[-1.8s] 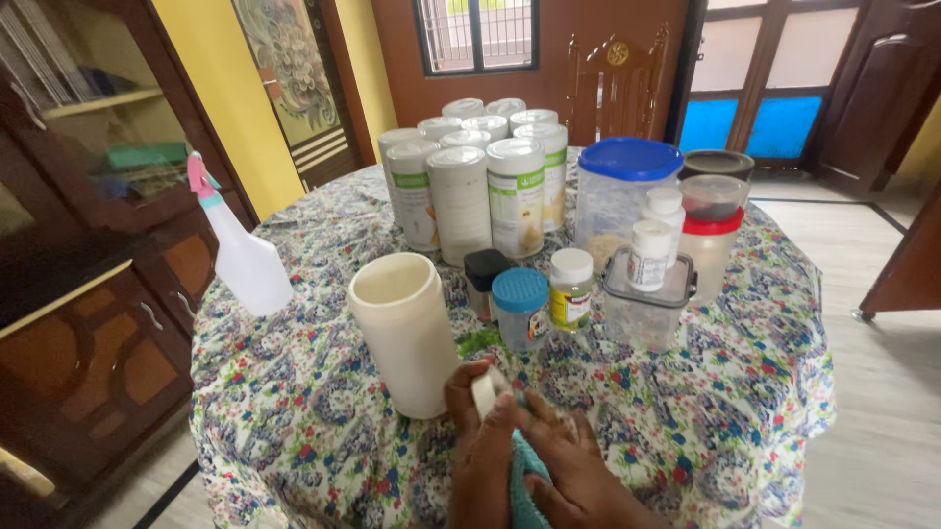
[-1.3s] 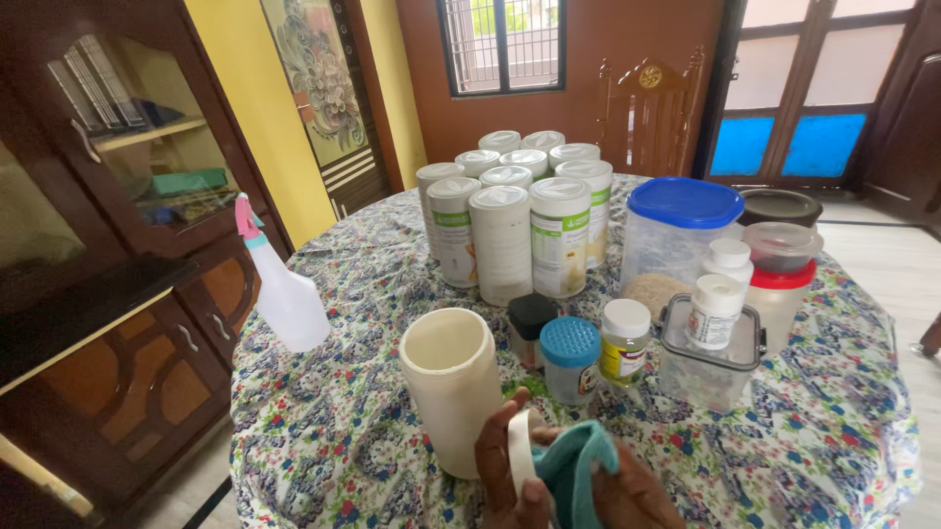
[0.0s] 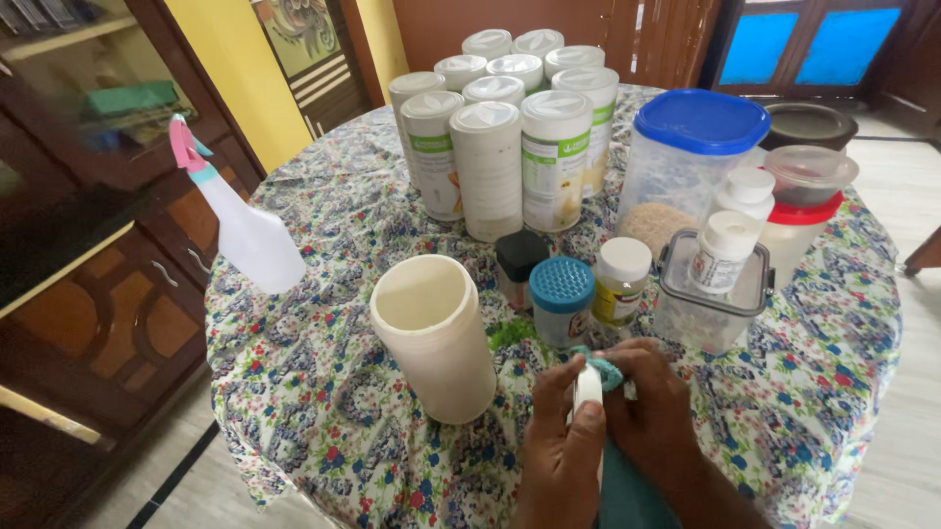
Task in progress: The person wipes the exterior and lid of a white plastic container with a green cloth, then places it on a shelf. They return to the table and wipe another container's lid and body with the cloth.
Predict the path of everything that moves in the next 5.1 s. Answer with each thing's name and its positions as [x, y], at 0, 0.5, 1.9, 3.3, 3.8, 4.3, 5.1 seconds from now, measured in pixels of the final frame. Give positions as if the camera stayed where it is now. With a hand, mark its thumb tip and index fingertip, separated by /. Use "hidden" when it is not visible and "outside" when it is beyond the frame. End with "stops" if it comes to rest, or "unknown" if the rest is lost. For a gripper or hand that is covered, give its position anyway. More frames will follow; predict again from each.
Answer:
white plastic lid: [590, 404] [574, 423] [591, 432] [590, 446] [577, 404] [567, 392] [614, 384]
teal green cloth: [625, 470] [620, 507] outside outside outside [601, 484] [652, 455]
left hand: [588, 404]/[584, 361] [572, 426]/[559, 372] [585, 429]/[589, 394] [586, 471]/[568, 375] [542, 405]/[590, 388] [590, 389]/[512, 331] [607, 397]/[622, 364]
right hand: [606, 379]/[607, 358] [567, 395]/[549, 388] [609, 419]/[610, 400] [580, 441]/[572, 442] [585, 468]/[582, 440] [601, 471]/[587, 417] [641, 336]/[597, 319]

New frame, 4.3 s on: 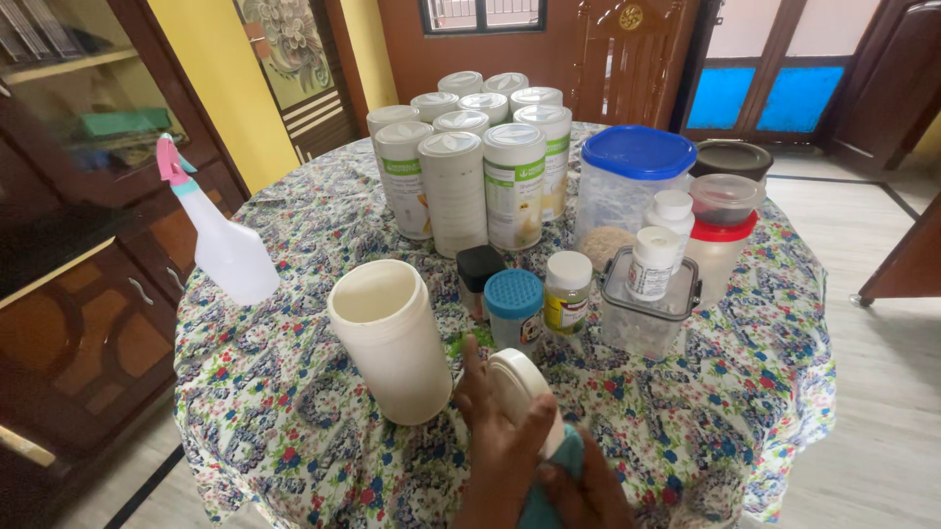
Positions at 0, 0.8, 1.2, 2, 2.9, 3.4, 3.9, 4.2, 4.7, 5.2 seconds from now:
plain white plastic container: [393, 345] [393, 345] [393, 345] [393, 345] [445, 361] [447, 365] [457, 369] [446, 366] stops
white plastic lid: [523, 397] [567, 391] [539, 355] [490, 289] [513, 321] [509, 333] [515, 340] [501, 331] [493, 326] [496, 326]
teal green cloth: [551, 482] [597, 454] [590, 423] stops
left hand: [543, 393]/[476, 342] [558, 400]/[577, 375] [543, 386]/[535, 349] [434, 370]/[375, 333] [479, 398]/[442, 299] [484, 399]/[455, 302] [490, 401]/[463, 309] [483, 402]/[450, 304] [481, 398]/[441, 301] [481, 396]/[439, 302]
right hand: [556, 474]/[547, 425] [593, 348]/[558, 335] [580, 331]/[587, 315] [492, 357]/[504, 243] [532, 379]/[511, 270] [533, 386]/[506, 281] [559, 292]/[531, 286] [543, 324]/[548, 285] [597, 264]/[551, 273] [571, 284]/[537, 281]

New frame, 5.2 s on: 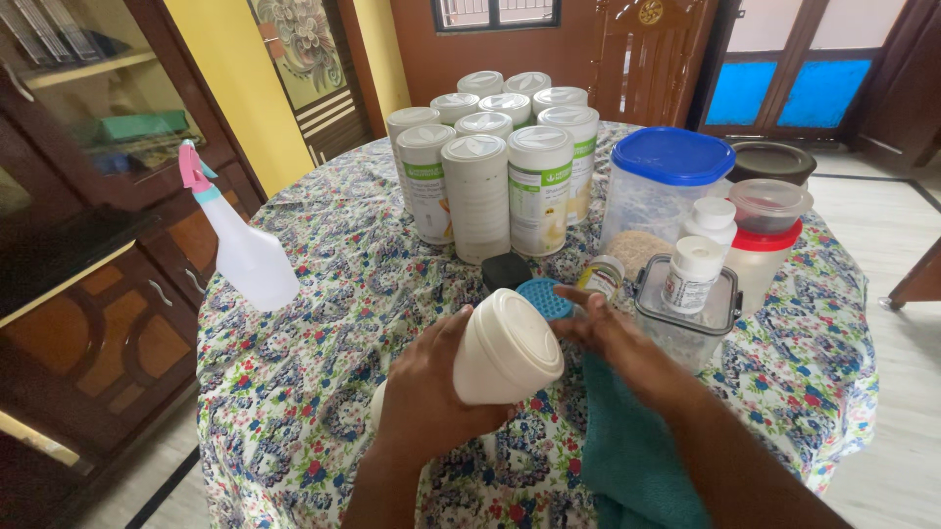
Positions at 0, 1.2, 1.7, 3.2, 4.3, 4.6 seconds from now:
plain white plastic container: [466, 372] [456, 387] [452, 389] [519, 325] [668, 99] [893, 110]
white plastic lid: [522, 336] [509, 347] [493, 341] [501, 235] [692, 22] [920, 17]
left hand: [507, 409]/[463, 311] [501, 429]/[463, 322] [500, 423]/[447, 326] [525, 311]/[474, 271] [718, 106]/[617, 42] [918, 106]/[786, 45]
right hand: [599, 292]/[562, 287] [490, 381]/[495, 295] [473, 352]/[492, 287] [565, 323]/[566, 284] [816, 52]/[763, 99] outside

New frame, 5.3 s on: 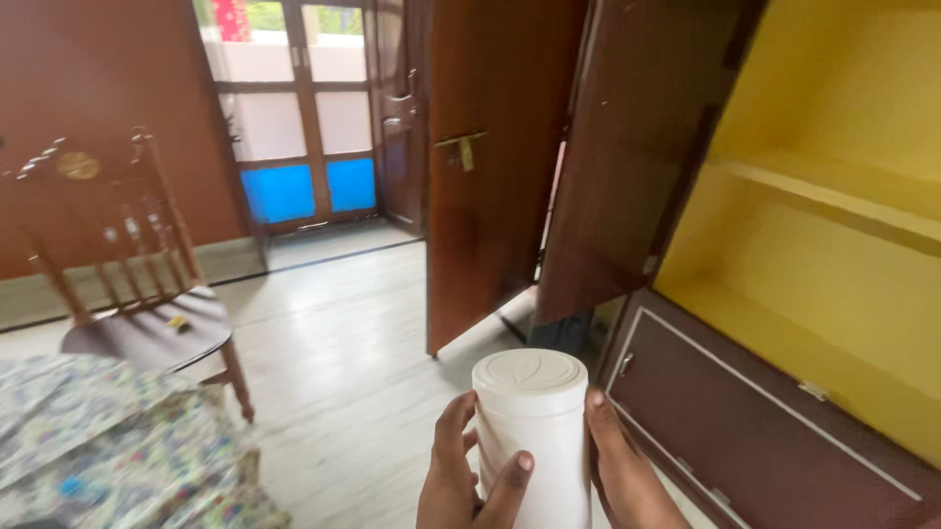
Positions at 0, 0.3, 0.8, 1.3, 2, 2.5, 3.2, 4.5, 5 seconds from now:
plain white plastic container: [537, 456] [577, 335] [633, 281] [678, 265] [725, 249] [717, 243] [659, 241] hidden hidden
white plastic lid: [529, 375] [578, 280] [641, 265] [688, 247] [737, 227] [734, 229] [668, 222] hidden hidden
left hand: [523, 442]/[462, 391] [565, 329]/[518, 292] [601, 262]/[575, 230] unknown
right hand: [601, 390]/[582, 400] [636, 298]/[630, 310] [678, 274]/[686, 273] unknown

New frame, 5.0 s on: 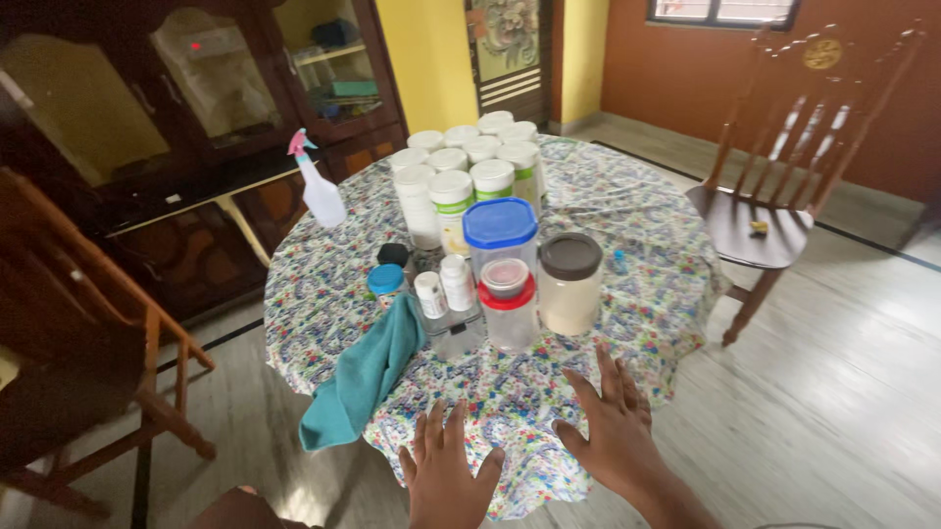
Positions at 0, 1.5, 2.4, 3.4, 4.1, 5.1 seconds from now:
small bottle with yellow label: hidden [464, 279] [464, 279] [446, 249] [424, 230] [424, 230]
left hand: [499, 452]/[455, 398] [408, 249]/[406, 235] [425, 239]/[427, 219] [438, 248]/[446, 234] [434, 244]/[440, 221] [427, 224]/[431, 203]
right hand: [558, 427]/[566, 366] [459, 220]/[473, 190] [457, 198]/[469, 169] [504, 224]/[523, 220] [491, 239]/[509, 221] [485, 213]/[502, 205]

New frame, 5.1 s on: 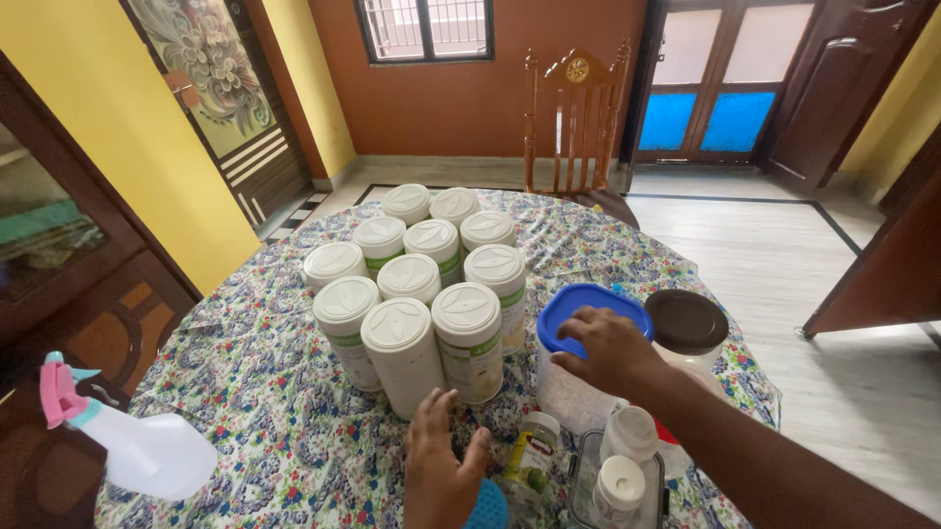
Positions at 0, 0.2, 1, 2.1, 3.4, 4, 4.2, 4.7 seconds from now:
white container with green label: [470, 354] [470, 354] [460, 365] outside outside [371, 513] [376, 520] outside
white plastic lid: [465, 310] [465, 310] [447, 320] [371, 510] [421, 492] [476, 464] [494, 456] [474, 478]
left hand: [479, 431]/[448, 390] [460, 398]/[434, 358] [458, 422]/[390, 360] outside/[328, 479] outside/[355, 478] outside/[322, 488] outside/[330, 492] outside/[320, 509]
right hand: [553, 362]/[560, 337] [504, 351]/[504, 310] [450, 378]/[481, 320] outside/[369, 511] outside/[417, 408] [479, 528]/[485, 416] [497, 519]/[507, 424] outside/[515, 475]

